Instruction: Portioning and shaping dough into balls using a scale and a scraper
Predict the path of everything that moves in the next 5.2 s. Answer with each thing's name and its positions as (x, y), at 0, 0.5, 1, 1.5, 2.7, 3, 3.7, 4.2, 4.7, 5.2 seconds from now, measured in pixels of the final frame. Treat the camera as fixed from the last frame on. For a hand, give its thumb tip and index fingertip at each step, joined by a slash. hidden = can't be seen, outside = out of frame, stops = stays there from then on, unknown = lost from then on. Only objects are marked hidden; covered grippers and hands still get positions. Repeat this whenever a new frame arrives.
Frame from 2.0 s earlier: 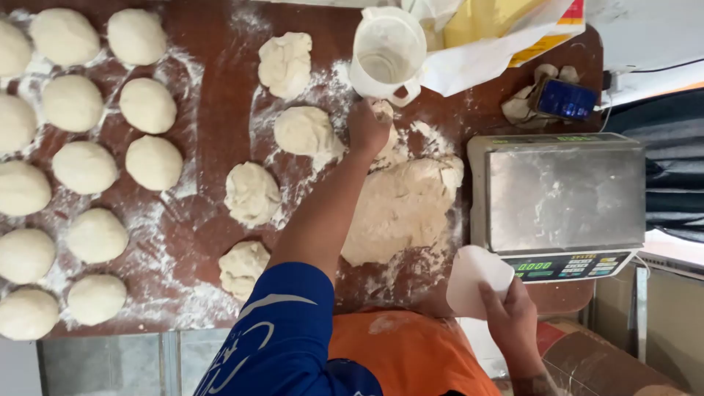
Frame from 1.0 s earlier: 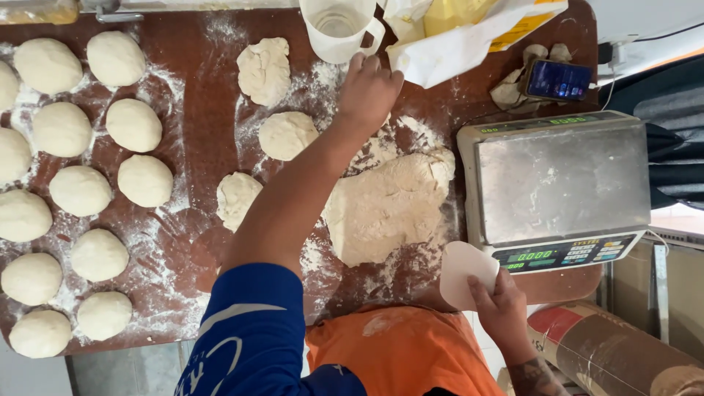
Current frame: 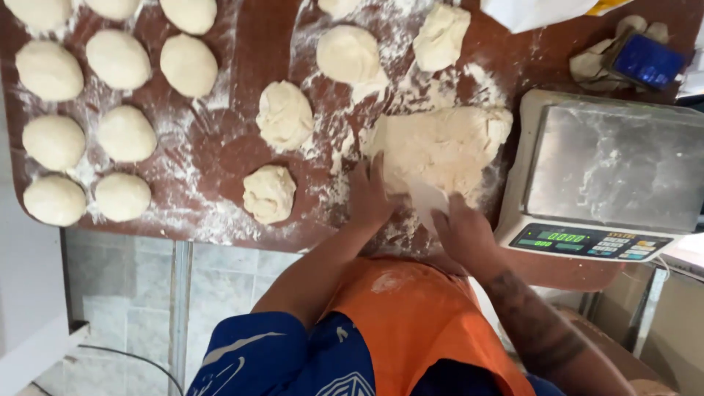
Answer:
white plastic dough scraper: (429, 206) (367, 165) (384, 180) (379, 191) outside outside (642, 174) (586, 176) (601, 203) (681, 229)
dough portion: hidden hidden (366, 193) (349, 197) (639, 146) stops
left hand: (416, 201)/(379, 153) (385, 202)/(367, 182) (353, 213)/(326, 192) (325, 187)/(343, 188) (608, 198)/(565, 204) (447, 253)/(440, 260) (404, 236)/(391, 227) (448, 221)/(443, 213) (461, 205)/(460, 192) (476, 146)/(446, 141)
right hand: (433, 212)/(451, 208) (371, 169)/(377, 156) (393, 198)/(396, 189) (369, 192)/(382, 183) outside outside (657, 184)/(677, 188) (586, 181)/(591, 175) (601, 205)/(610, 206) (688, 233)/(693, 221)

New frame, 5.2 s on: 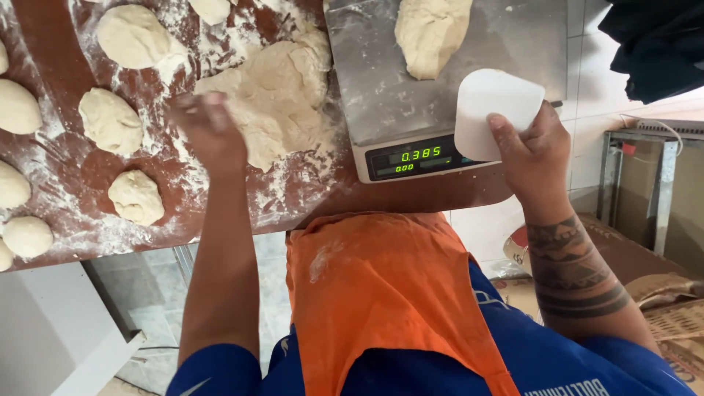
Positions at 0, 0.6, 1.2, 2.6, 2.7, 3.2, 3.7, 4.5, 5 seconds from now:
white plastic dough scraper: (497, 114) (516, 87) (426, 66) (355, 155) (343, 166) (285, 184) (208, 142) (229, 151) (227, 156)
dough portion: (432, 35) (432, 35) (432, 35) (170, 165) (182, 170) stops
dough portion: hidden hidden hidden hidden hidden hidden hidden (230, 174) (251, 178)
left hand: (221, 102)/(202, 106) (309, 115)/(300, 96) (312, 151)/(310, 134) (161, 163)/(154, 161) (183, 165)/(158, 160) (244, 130)/(222, 90) (236, 176)/(226, 163) (235, 192)/(204, 170) (267, 198)/(228, 182)
right hand: (497, 118)/(515, 99) (510, 90)/(534, 87) (442, 76)/(464, 66) (347, 156)/(372, 152) (336, 166)/(363, 163) (276, 185)/(306, 180) (220, 151)/(215, 138) (234, 165)/(243, 145) (249, 172)/(249, 163)

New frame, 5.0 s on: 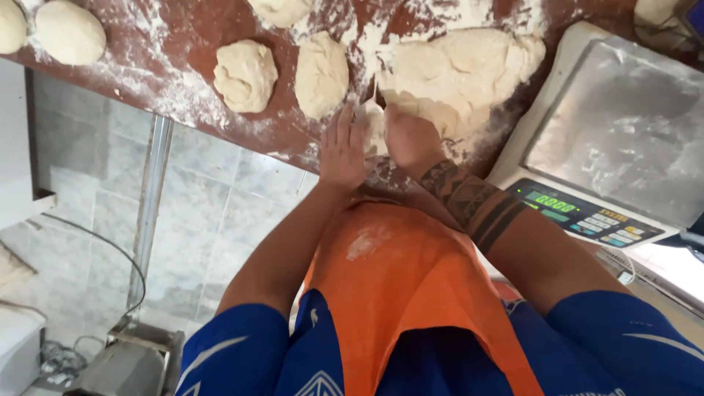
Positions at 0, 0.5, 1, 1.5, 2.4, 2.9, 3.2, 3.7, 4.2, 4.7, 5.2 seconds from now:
white plastic dough scraper: (378, 95) (528, 205) (676, 248) (683, 236) (606, 124) (669, 206) outside outside (569, 206) (460, 166) (519, 197)
dough portion: (373, 128) (392, 165) (653, 154) (641, 137) stops
small dough scrap: hidden hidden hidden hidden (571, 135) (477, 176) (493, 174) (487, 174) (467, 172) (442, 176) (462, 176)
left hand: (375, 155)/(362, 120) (411, 183)/(399, 150) (692, 180)/outside (565, 137)/(551, 106) (561, 139)/(570, 124) (486, 145)/(469, 168) (491, 171)/(471, 154) (482, 168)/(476, 145) (456, 187)/(450, 163) (439, 190)/(432, 177) (465, 159)/(463, 161)
right hand: (391, 124)/(393, 114) (523, 205)/(551, 207) (678, 252)/(693, 251) (686, 236)/(697, 240) (615, 123)/(629, 113) (673, 208)/(693, 202) outside outside (572, 210)/(590, 214) (467, 181)/(475, 177) (525, 200)/(539, 201)

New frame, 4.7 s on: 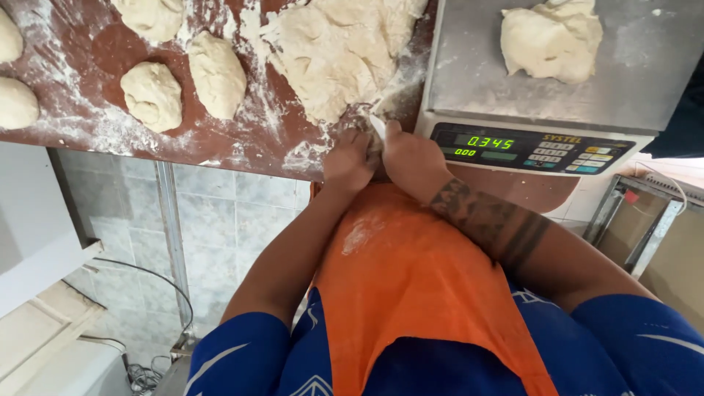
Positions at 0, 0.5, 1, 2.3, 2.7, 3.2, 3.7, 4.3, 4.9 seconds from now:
white plastic dough scraper: (377, 126) (442, 143) (563, 156) (364, 129) (455, 168) (525, 178) (524, 169) (543, 169) (559, 171)
dough portion: (551, 41) (551, 41) (551, 41) (551, 41) (551, 41) (551, 41) (551, 41) (561, 30) outside
small dough scrap: (371, 141) (385, 137) stops
small dough scrap: hidden (360, 122) (465, 64) (465, 64) (465, 64) (465, 64) hidden hidden hidden
left hand: (376, 156)/(366, 145) (358, 117)/(356, 121) (469, 41)/(474, 26) (371, 156)/(364, 142) (355, 120)/(361, 109) (457, 82)/(476, 48) (481, 75)/(492, 59) (569, 66)/(592, 7) outside
right hand: (389, 140)/(397, 134) (447, 144)/(468, 142) (574, 164)/(588, 157) (380, 137)/(386, 137) (462, 174)/(483, 170) (534, 184)/(545, 186) (534, 175)/(546, 181) (554, 174)/(560, 173) (568, 176)/(580, 178)

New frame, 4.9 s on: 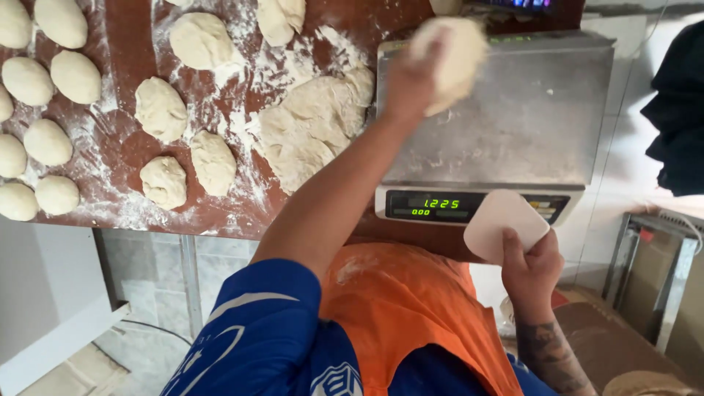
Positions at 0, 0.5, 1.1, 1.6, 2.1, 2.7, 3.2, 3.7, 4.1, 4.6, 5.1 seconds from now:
white plastic dough scraper: (505, 227) (483, 223) (359, 201) (263, 154) (285, 173) (399, 162) (575, 210) (519, 169) (484, 138) (445, 113) (534, 162)
dough portion: (448, 62) (353, 17) (333, 36) stops
dough portion: hidden hidden hidden (298, 168) (279, 192) (296, 182) (464, 111) stops
small dough scrap: hidden hidden hidden hidden hidden hidden hidden hidden hidden (395, 143) (315, 165)
left hand: (437, 43)/(440, 56) outside (325, 174)/(271, 153) (301, 185)/(275, 166) (277, 206)/(235, 195) (288, 192)/(276, 162) (397, 110)/(394, 91) (417, 133)/(410, 110) (425, 147)/(426, 105) (389, 153)/(390, 143) (332, 161)/(319, 142)
right hand: (511, 231)/(527, 231) (492, 226)/(508, 231) (356, 205)/(382, 196) (273, 160)/(274, 153) (285, 183)/(301, 175) (390, 157)/(420, 151) (579, 207)/(604, 201) (522, 166)/(547, 172) (488, 136)/(515, 137) (452, 103)/(465, 118) (536, 160)/(561, 143)

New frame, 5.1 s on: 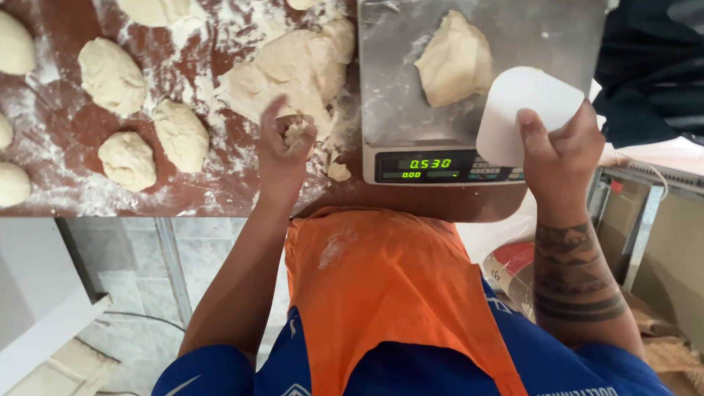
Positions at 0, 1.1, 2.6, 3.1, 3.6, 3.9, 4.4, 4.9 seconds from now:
white plastic dough scraper: (527, 114) (529, 122) (471, 173) (506, 190) (490, 175) (464, 173) (314, 162) (241, 117)
large slab of dough: (288, 77) (288, 77) (288, 77) (288, 77) (288, 77) (288, 77) (302, 95) (294, 83)
dough portion: (454, 61) (454, 61) (454, 61) (468, 38) (225, 51) (204, 14) (212, 35) (212, 35)
small dough scrap: (295, 132) (341, 140) (341, 140) (341, 140) (341, 140) (341, 140) hidden hidden
left hand: (313, 126)/(297, 106) (326, 152)/(326, 144) (345, 91)/(336, 85) (474, 69)/(457, 23) (197, 56)/(208, 39) (180, 25)/(162, 20) (289, 139)/(262, 118) (286, 155)/(263, 137)
right hand: (529, 112)/(554, 93) (528, 120)/(553, 124) (475, 174)/(490, 162) (513, 196)/(525, 191) (497, 179)/(513, 167) (469, 178)/(489, 169) (312, 154)/(337, 152) (246, 115)/(250, 106)

